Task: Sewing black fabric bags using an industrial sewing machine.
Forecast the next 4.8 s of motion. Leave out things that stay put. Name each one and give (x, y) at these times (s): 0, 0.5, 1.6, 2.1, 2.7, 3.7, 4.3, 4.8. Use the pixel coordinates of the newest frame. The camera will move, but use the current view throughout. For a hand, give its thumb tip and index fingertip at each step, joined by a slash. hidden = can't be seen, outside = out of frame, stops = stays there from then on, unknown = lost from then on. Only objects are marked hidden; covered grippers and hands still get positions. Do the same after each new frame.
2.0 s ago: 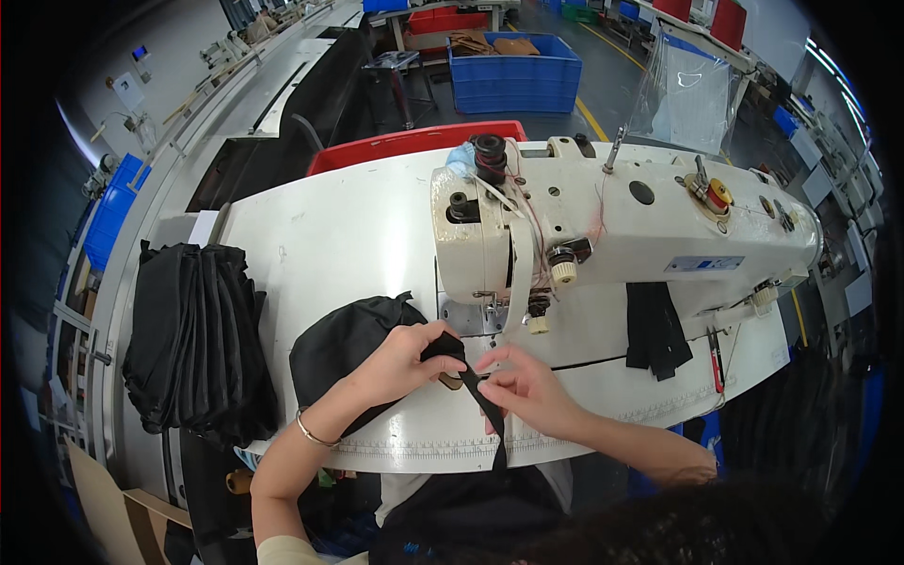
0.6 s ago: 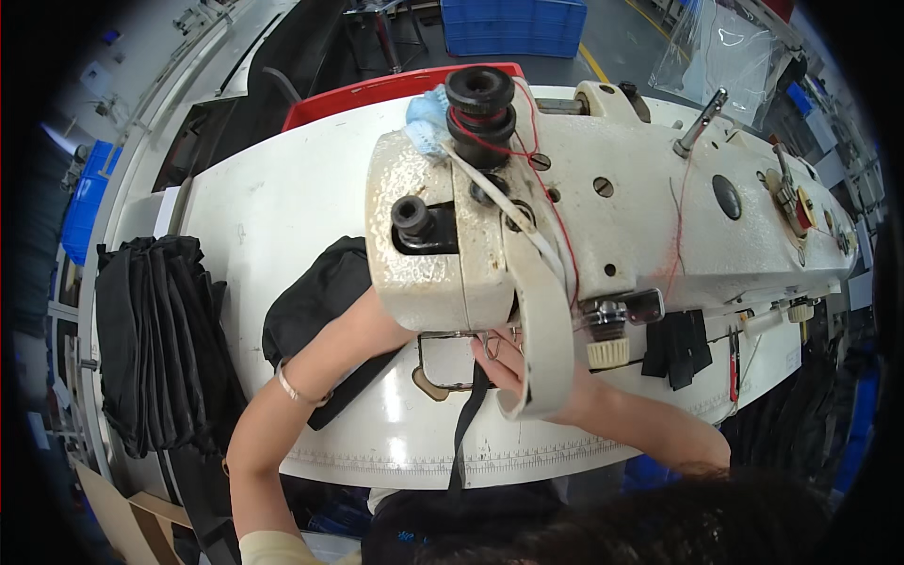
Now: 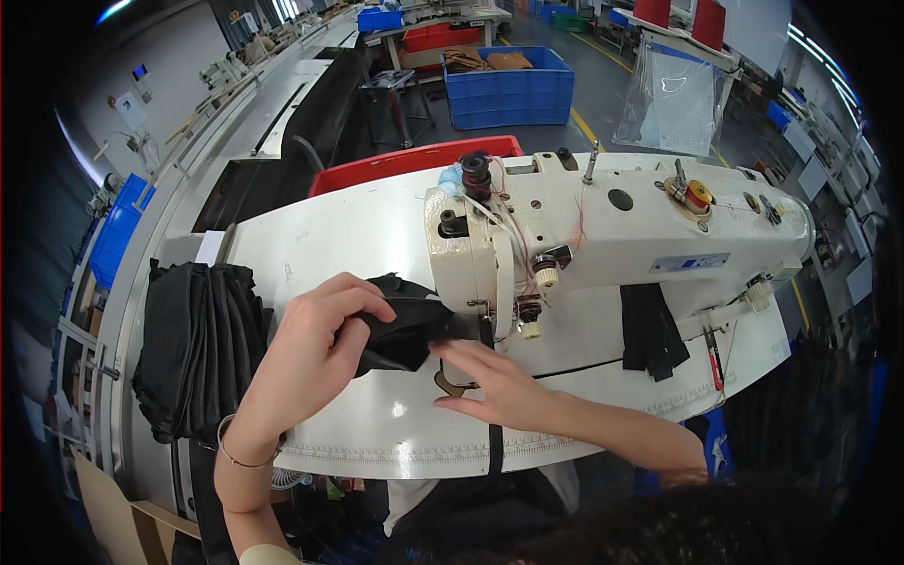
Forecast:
black fabric bag: (395, 325) (379, 333) (367, 341) (358, 348) (352, 354) (374, 356) (364, 334) (369, 336)
black zipper strip: (494, 431) (495, 426) (490, 425) hidden hidden (491, 425) (484, 412) (483, 422)
left hand: (356, 328)/(379, 322) (432, 381)/(428, 350) (449, 375)/(461, 359) (452, 387)/(466, 366) (454, 398)/(465, 372) (465, 390)/(474, 370) (453, 392)/(472, 365) (458, 379)/(475, 358)
right hand: (443, 391)/(442, 362) (448, 383)/(446, 361) (511, 401)/(509, 396) (505, 407)/(507, 400) (505, 407)/(506, 402) (518, 405)/(513, 397) (499, 402)/(484, 386) (520, 393)/(509, 383)

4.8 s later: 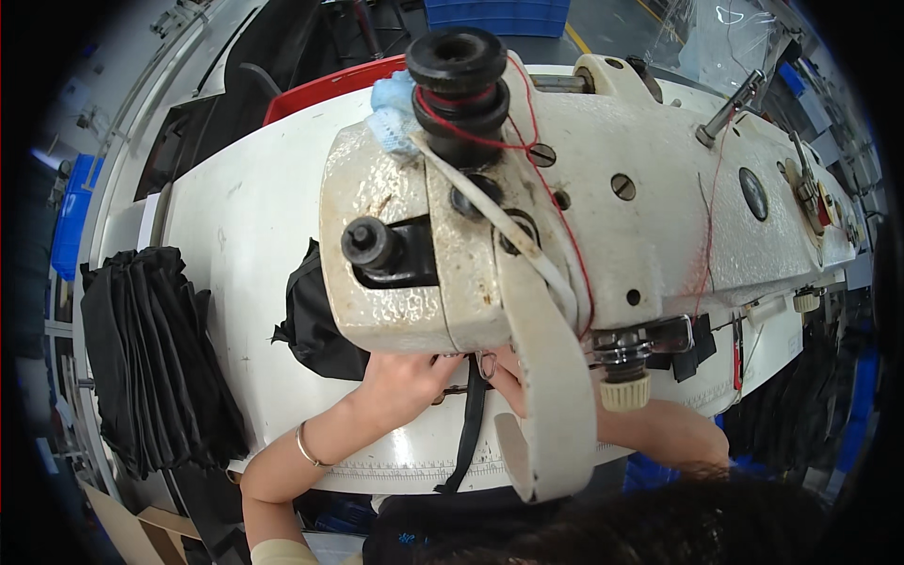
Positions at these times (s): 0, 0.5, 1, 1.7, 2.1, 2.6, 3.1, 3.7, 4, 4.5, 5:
black fabric bag: (318, 322) (317, 315) (316, 311) (339, 320) (320, 293) (334, 384) (324, 332) (410, 386) (406, 376) (413, 388) (412, 386)
black zipper strip: (470, 424) (476, 421) (475, 419) (469, 418) (479, 418) (473, 445) (471, 404) (484, 401) (485, 399) (489, 405) (491, 418)
left hand: (437, 369)/(458, 343) (439, 372)/(455, 348) (437, 354)/(454, 333) (445, 371)/(452, 342) (405, 333)/(425, 316) (451, 396)/(464, 377) (441, 367)/(463, 341) (447, 492)/(454, 482) (417, 462)/(443, 445) (460, 481)/(475, 460) (462, 478)/(478, 454)
right hand: (515, 385)/(503, 374) (499, 386)/(476, 367) (494, 379)/(485, 373) (507, 379)/(491, 362) (507, 379)/(497, 372) (504, 409)/(497, 392) (506, 380)/(488, 364) (513, 468)/(494, 455) (516, 475)/(502, 462) (520, 473)/(509, 458) (520, 475)/(511, 460)

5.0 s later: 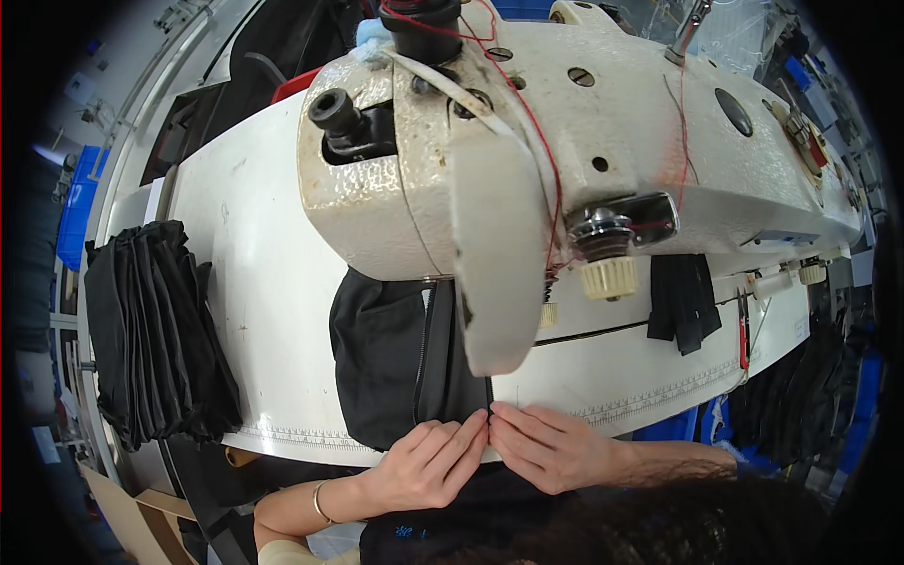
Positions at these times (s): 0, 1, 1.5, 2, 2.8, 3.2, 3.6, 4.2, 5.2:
black fabric bag: (407, 353) hidden hidden hidden (324, 223) (350, 198) (360, 191) (544, 462) hidden
left hand: (457, 452)/(473, 426) (424, 342)/(441, 317) (444, 375)/(449, 338) (442, 364)/(451, 337) (433, 351)/(457, 325) (444, 308)/(452, 285) (447, 297)/(453, 276) (514, 546)/(545, 529) (428, 455)/(429, 430)
right hand: (517, 451)/(508, 433) (506, 360)/(506, 350) (516, 359)/(517, 358) (514, 359)/(511, 352) (516, 343)/(511, 327) (522, 335)/(513, 316) (518, 310)/(505, 294) (585, 482)/(572, 447) (699, 413)/(700, 403)

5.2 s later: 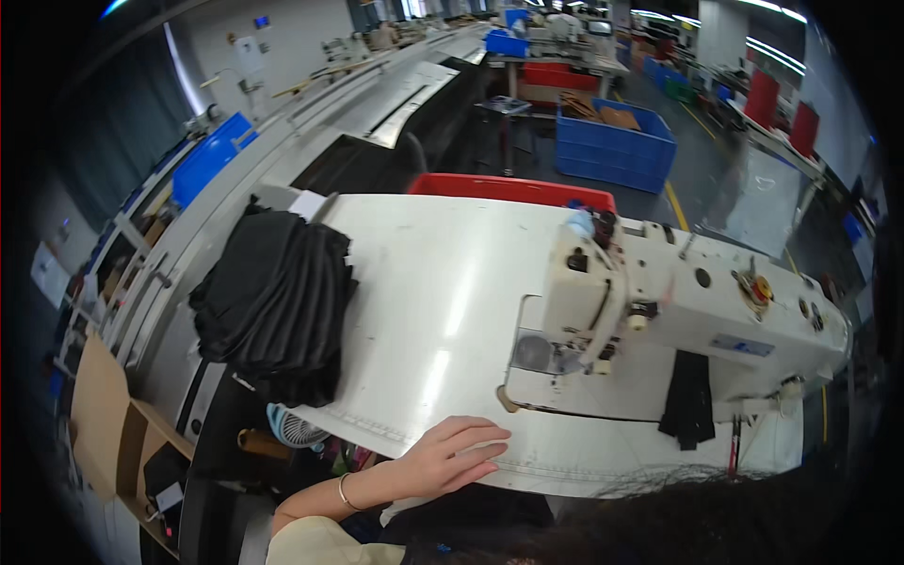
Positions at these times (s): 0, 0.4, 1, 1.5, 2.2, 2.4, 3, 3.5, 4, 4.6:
black fabric bag: hidden (222, 285) (434, 90) (422, 377) (384, 373) (468, 394) (492, 393) (501, 365) (504, 358) (504, 358)
left hand: (488, 467)/(501, 444) (177, 348)/(167, 323) (233, 319)/(250, 301) (453, 418)/(446, 397) (455, 329)/(455, 321) (510, 334)/(506, 326) (532, 333)/(544, 324) (496, 316)/(510, 299) (583, 450)/(598, 439) (657, 364)/(663, 346)
right hand: (689, 514)/(691, 509) (291, 379)/(282, 345) (452, 48)/(436, 52) (390, 463)/(382, 430) (437, 420)/(429, 389) (496, 461)/(487, 428) (536, 443)/(536, 434) (647, 366)/(652, 351) (651, 339)/(651, 327) (669, 338)/(677, 317)

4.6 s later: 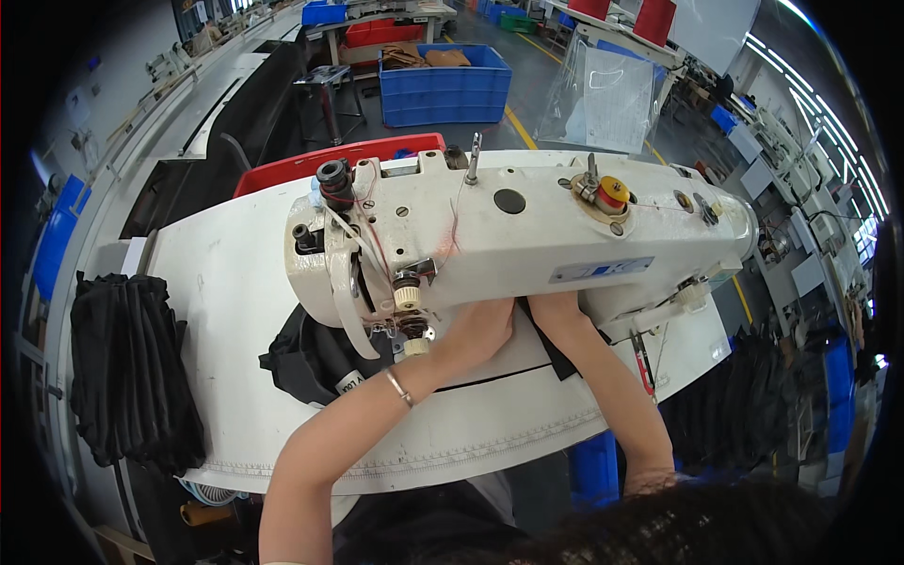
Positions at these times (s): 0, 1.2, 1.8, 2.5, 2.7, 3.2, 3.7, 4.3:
black fabric bag: (318, 360) (318, 360) (318, 360) (321, 352) (310, 337) (283, 340) (275, 333) (272, 331)
black zipper strip: hidden (385, 491) (647, 449) (425, 467) (416, 439) (409, 433) (403, 427) (402, 428)
left hand: (515, 303)/(516, 282) (371, 495)/(368, 479) (191, 468)/(187, 456) (389, 428)/(395, 400) (350, 407)/(349, 371) (372, 394)/(382, 374) (359, 396)/(372, 376) (363, 401)/(376, 376)
right hand: (522, 269)/(525, 245) (399, 499)/(393, 480) (664, 449)/(653, 447) (430, 489)/(430, 486) (424, 446)/(407, 414) (435, 401)/(428, 392) (405, 420)/(396, 412) (402, 424)/(389, 412)

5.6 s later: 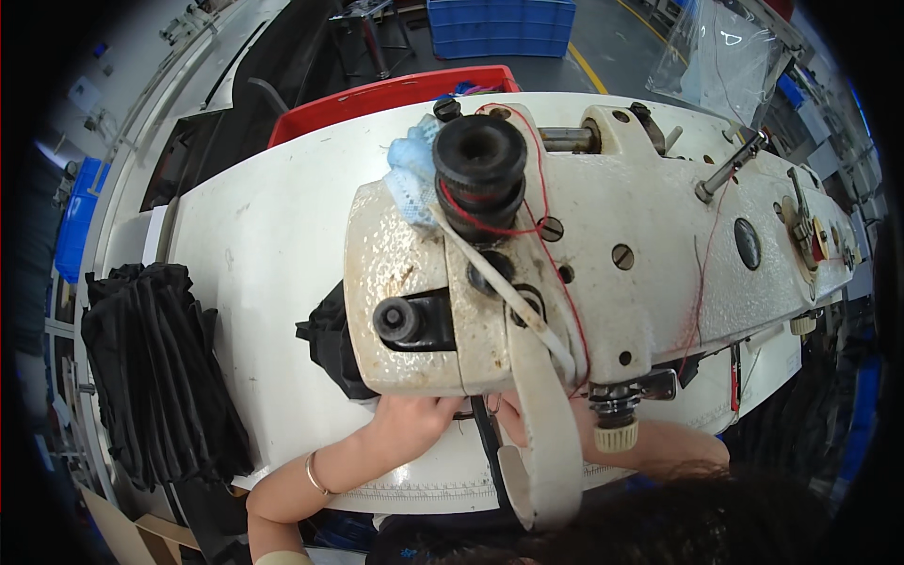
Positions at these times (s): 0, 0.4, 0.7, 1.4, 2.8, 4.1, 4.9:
black fabric bag: (333, 342) (334, 327) (336, 329) (347, 344) (339, 335) (403, 397) (419, 422)
black zipper strip: (489, 445) (492, 444) (493, 444) (496, 450) (490, 447) (484, 427) (485, 432)
left hand: (444, 405)/(464, 380) (442, 397)/(460, 374) (442, 396)/(456, 376) (445, 412)/(451, 396) (433, 407)/(442, 391) (396, 506)/(421, 489) (444, 518)/(463, 501)
right hand: (495, 430)/(473, 410) (502, 420)/(485, 403) (520, 405)/(508, 395) (504, 405)/(491, 394) (511, 433)/(488, 423) (516, 526)/(504, 505) (514, 532)/(503, 509)

